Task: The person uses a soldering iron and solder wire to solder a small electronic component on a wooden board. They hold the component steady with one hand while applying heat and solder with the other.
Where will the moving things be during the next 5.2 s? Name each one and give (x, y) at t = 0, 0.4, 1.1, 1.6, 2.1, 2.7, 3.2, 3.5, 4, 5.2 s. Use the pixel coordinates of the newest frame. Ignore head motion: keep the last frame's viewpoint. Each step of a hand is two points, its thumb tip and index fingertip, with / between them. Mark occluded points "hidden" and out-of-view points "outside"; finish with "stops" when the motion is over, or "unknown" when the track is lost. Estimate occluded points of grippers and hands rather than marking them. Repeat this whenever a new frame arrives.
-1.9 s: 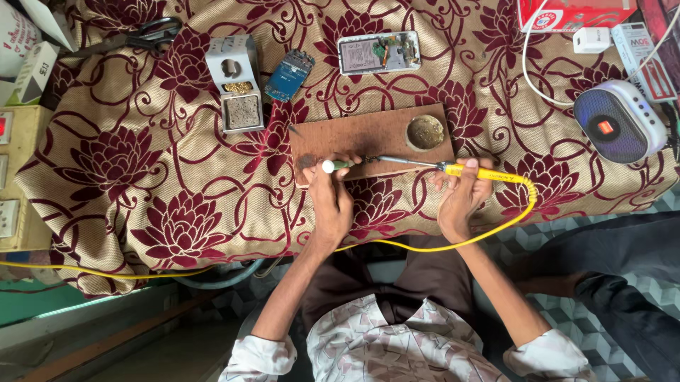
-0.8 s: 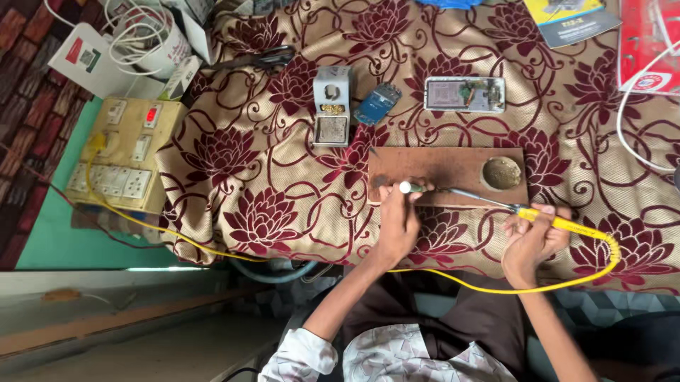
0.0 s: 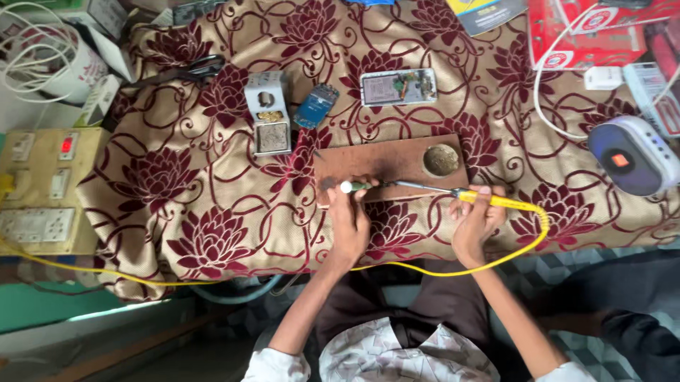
yellow soldering iron: (465, 195) (469, 192) (503, 195) (537, 197) (479, 178) (473, 185) (470, 186) (473, 185) (463, 189) (470, 184)
green screwdriver with white cap: (357, 186) (361, 185) (104, 255) (331, 195) (362, 173) (357, 176) (360, 177) (356, 176) (357, 177) (363, 178)
left hand: (355, 196)/(362, 187) (362, 195)/(368, 183) (69, 282)/(71, 256) (328, 200)/(332, 188) (362, 176)/(367, 167) (354, 180)/(361, 168) (357, 179)/(364, 168) (357, 180)/(362, 170) stops
right hand: (484, 188)/(475, 193) (489, 188)/(478, 193) outside (593, 196)/(579, 192) (513, 173)/(487, 174) (509, 182)/(485, 179) (504, 185)/(481, 181) (507, 184)/(484, 180) (494, 180)/(476, 184) (501, 181)/(481, 182)

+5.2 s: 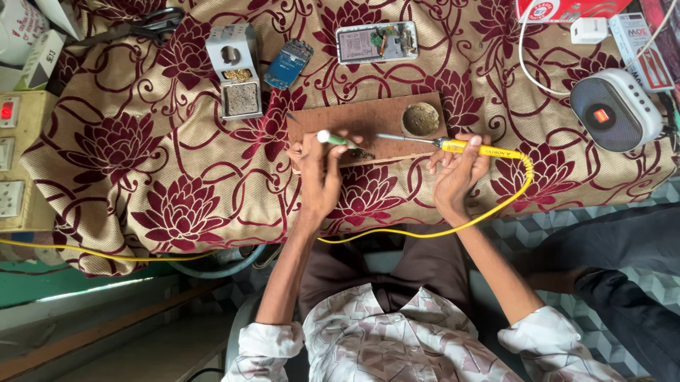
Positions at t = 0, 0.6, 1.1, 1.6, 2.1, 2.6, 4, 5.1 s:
right hand: (478, 141)/(459, 143) (474, 141)/(456, 147) (474, 141)/(458, 147) (468, 140)/(455, 147) (465, 143)/(451, 149) (467, 143)/(455, 149) (479, 145)/(460, 144) (475, 147)/(458, 148)

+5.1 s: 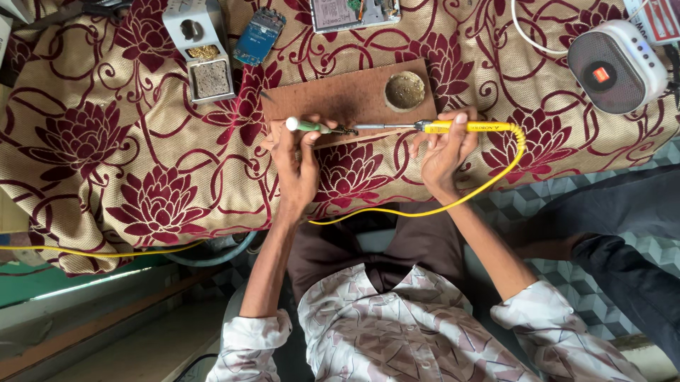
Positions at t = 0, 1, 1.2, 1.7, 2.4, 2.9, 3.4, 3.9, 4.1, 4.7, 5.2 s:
small dark circuit component: (346, 132) (344, 129) (344, 129) (344, 129) (338, 133) (334, 135) (343, 127) (342, 125) (339, 124) stops

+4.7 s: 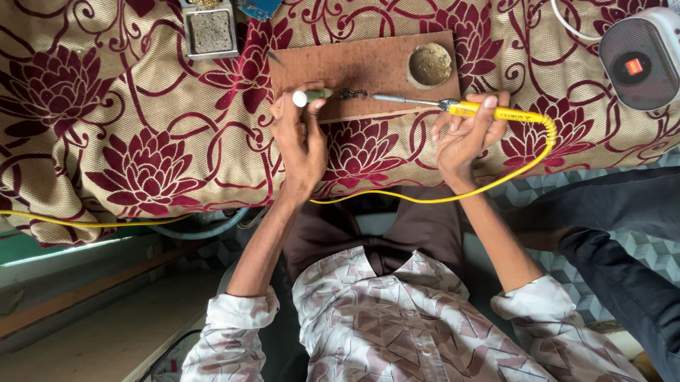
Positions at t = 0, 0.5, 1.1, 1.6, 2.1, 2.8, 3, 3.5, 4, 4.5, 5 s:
green screwdriver with white cap: (313, 95) (311, 97) (332, 106) (304, 96) (311, 105) (327, 102) (331, 103) (331, 103) (335, 107) (325, 108) (328, 105)
left hand: (315, 98)/(320, 90) (315, 98)/(321, 91) (331, 110)/(338, 101) (308, 100)/(304, 89) (319, 104)/(322, 92) (327, 107)/(331, 95) (329, 110)/(337, 95) (334, 107)/(337, 97) (328, 115)/(337, 99) (327, 106)/(333, 96) (332, 104)/(336, 97)
right hand: (495, 102)/(475, 102) (496, 100)/(474, 101) (495, 101)/(475, 101) (496, 102)/(475, 102) (495, 102)/(472, 103) (491, 101)/(470, 101) (486, 98)/(464, 99) (476, 98)/(458, 101) (475, 96)/(462, 102) (484, 97)/(466, 99) (480, 100)/(461, 100)

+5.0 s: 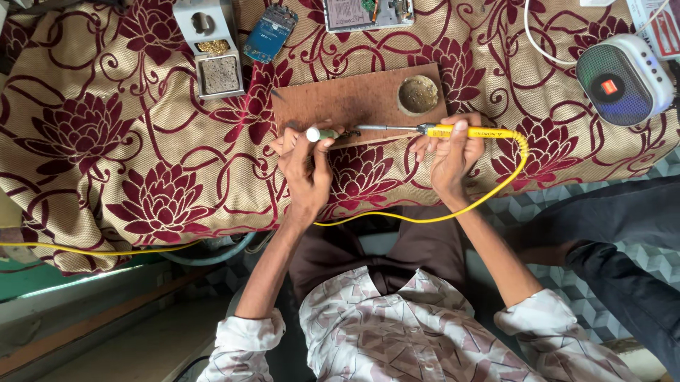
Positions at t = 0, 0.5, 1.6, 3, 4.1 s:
green screwdriver with white cap: (324, 134) (330, 135) (311, 128) (319, 134) (323, 133)
right hand: (463, 124)/(447, 125) (458, 125)/(441, 126) (447, 124)/(439, 127) (452, 126)/(439, 128) (461, 125)/(444, 126)

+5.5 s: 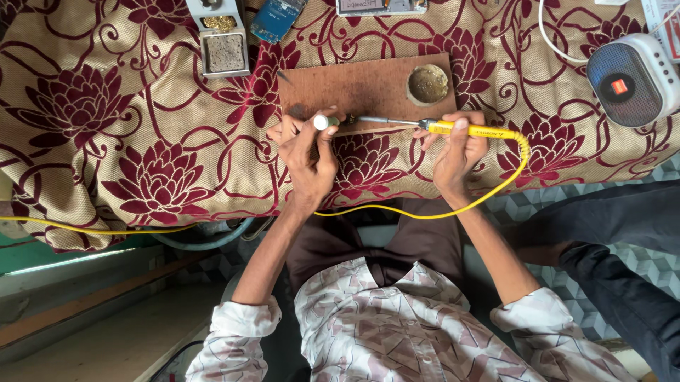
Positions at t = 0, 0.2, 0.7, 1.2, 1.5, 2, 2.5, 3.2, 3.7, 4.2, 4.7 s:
right hand: (461, 123)/(447, 121) (455, 124)/(443, 123) (449, 123)/(437, 117) (447, 123)/(435, 117) (449, 123)/(436, 116) (447, 121)/(435, 115) (471, 121)/(453, 117) (476, 120)/(458, 121) stops

